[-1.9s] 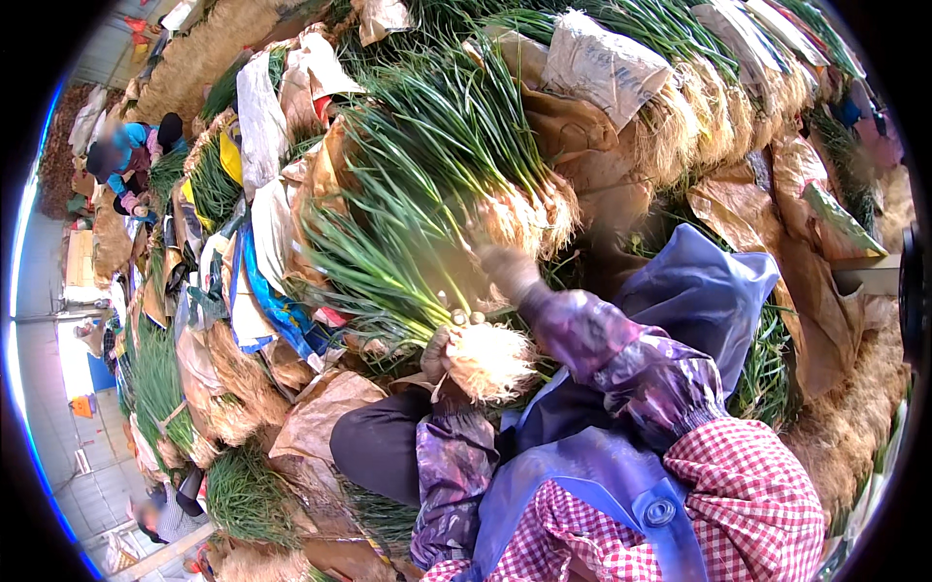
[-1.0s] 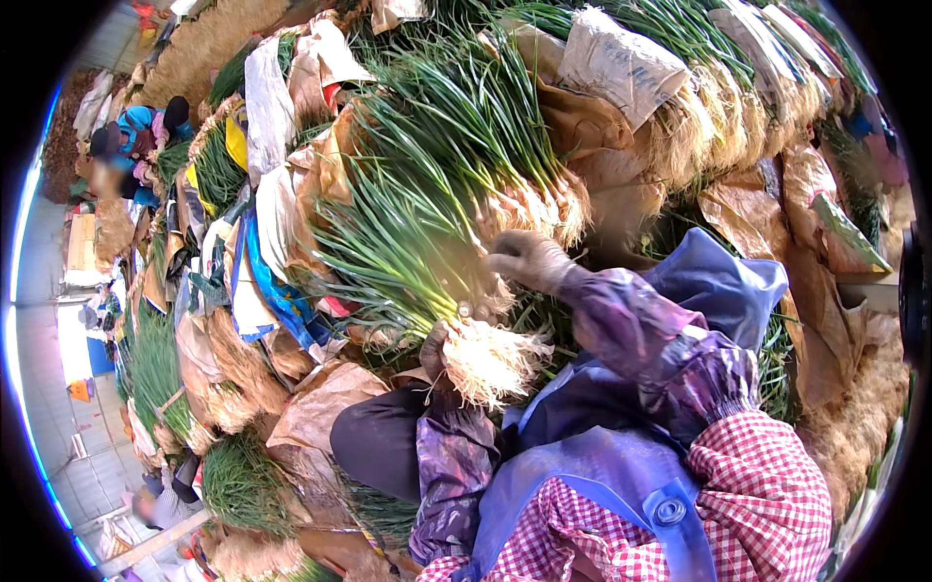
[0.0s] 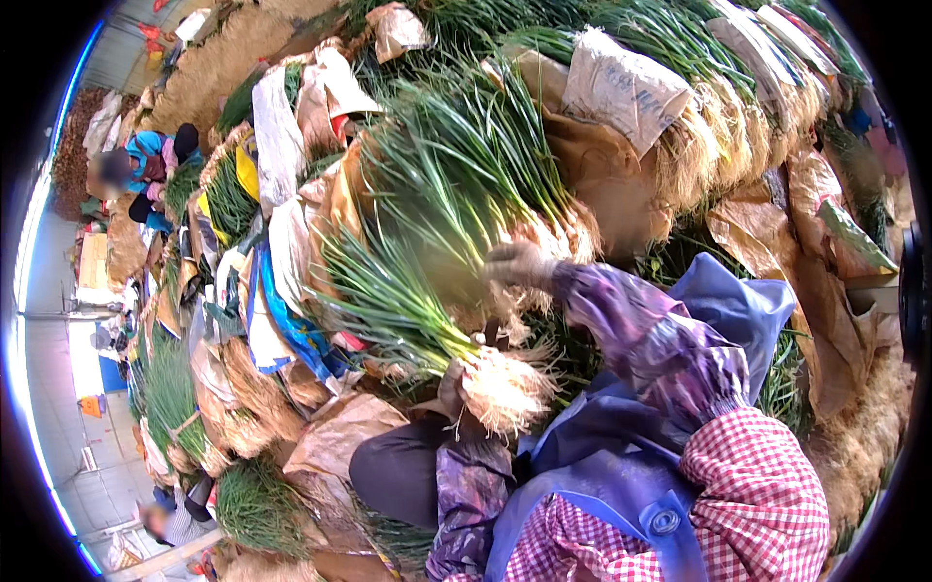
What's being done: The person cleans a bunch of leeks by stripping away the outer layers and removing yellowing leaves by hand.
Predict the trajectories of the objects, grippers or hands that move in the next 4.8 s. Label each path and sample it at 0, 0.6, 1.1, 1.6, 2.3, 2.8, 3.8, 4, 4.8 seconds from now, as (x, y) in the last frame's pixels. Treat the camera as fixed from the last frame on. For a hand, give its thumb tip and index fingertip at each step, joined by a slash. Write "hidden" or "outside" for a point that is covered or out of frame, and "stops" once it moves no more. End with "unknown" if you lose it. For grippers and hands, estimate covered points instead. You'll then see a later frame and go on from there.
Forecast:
left hand: (452, 362)/(474, 347) (461, 364)/(483, 354) (442, 376)/(465, 365) (444, 369)/(462, 363) (440, 375)/(464, 358) (443, 368)/(469, 346) (435, 376)/(462, 358) (437, 378)/(462, 350) (450, 367)/(477, 351)
right hand: (482, 279)/(486, 276) (484, 299)/(484, 297) (503, 267)/(515, 260) (496, 327)/(493, 310) (487, 249)/(483, 257) (480, 247)/(491, 240) (457, 293)/(460, 293) (514, 322)/(518, 318) (486, 307)/(490, 315)

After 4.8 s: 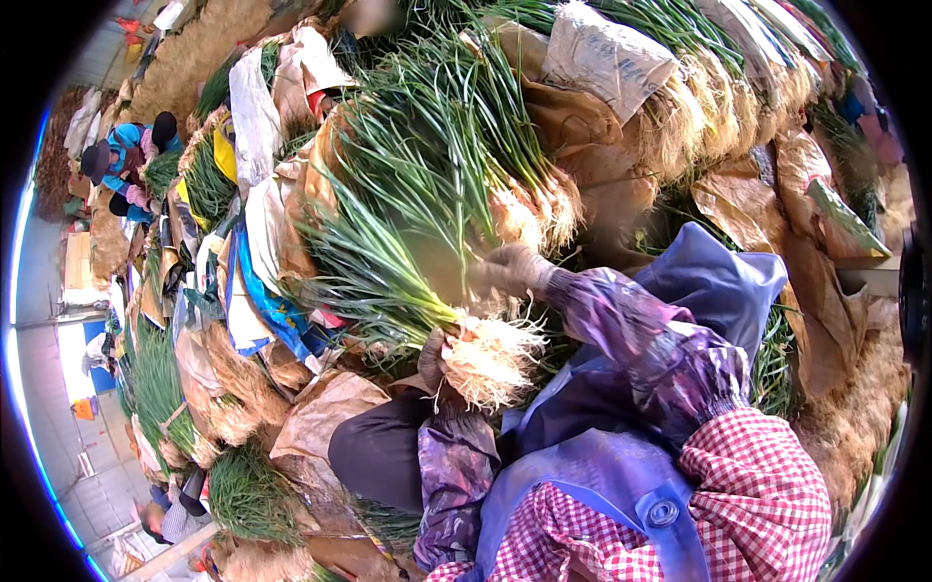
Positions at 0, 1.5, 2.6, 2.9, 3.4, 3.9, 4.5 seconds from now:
left hand: (432, 336)/(459, 320) (439, 340)/(461, 334) (429, 347)/(459, 330) (438, 335)/(469, 325) (454, 336)/(471, 331) (445, 342)/(467, 330) (426, 342)/(448, 320)
right hand: (468, 274)/(473, 283) (491, 313)/(501, 307) (504, 254)/(508, 249) (478, 210)/(481, 205) (472, 303)/(473, 296) (452, 262)/(451, 256) (538, 276)/(543, 278)

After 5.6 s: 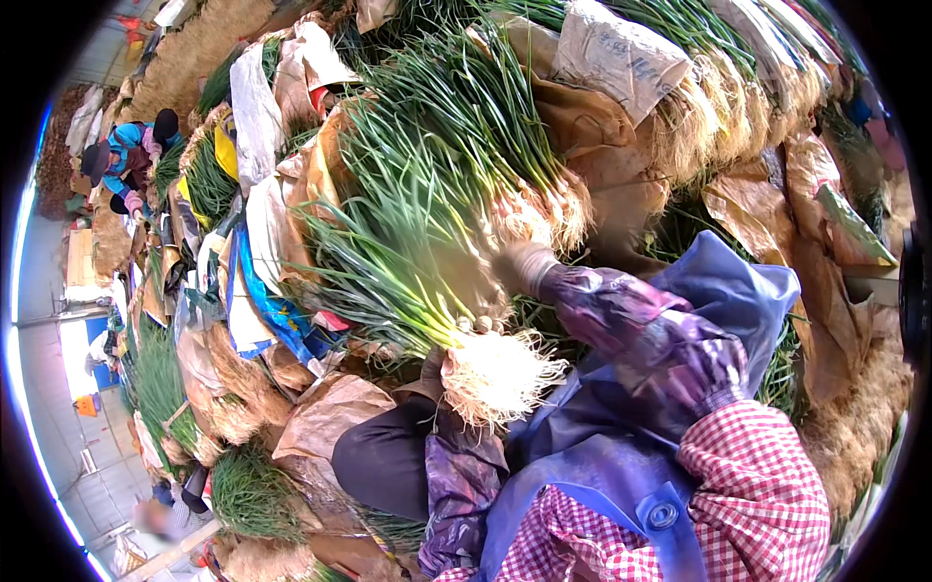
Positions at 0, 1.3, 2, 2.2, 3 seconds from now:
right hand: (497, 263)/(500, 263) (481, 301)/(482, 290) (451, 258)/(444, 259) (456, 285)/(449, 291) (534, 298)/(531, 291)

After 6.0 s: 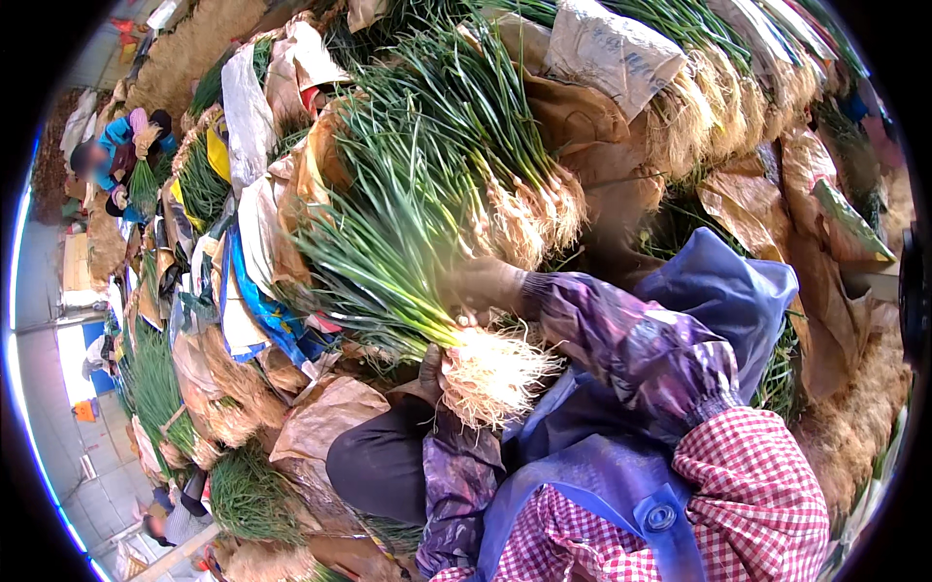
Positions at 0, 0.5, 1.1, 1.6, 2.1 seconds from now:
bunch of leeks: hidden hidden (427, 324) (437, 331) (433, 351)
right hand: (447, 274)/(451, 285) (449, 283)/(457, 290) (504, 275)/(509, 266) (477, 322)/(475, 314) (443, 193)/(449, 189)

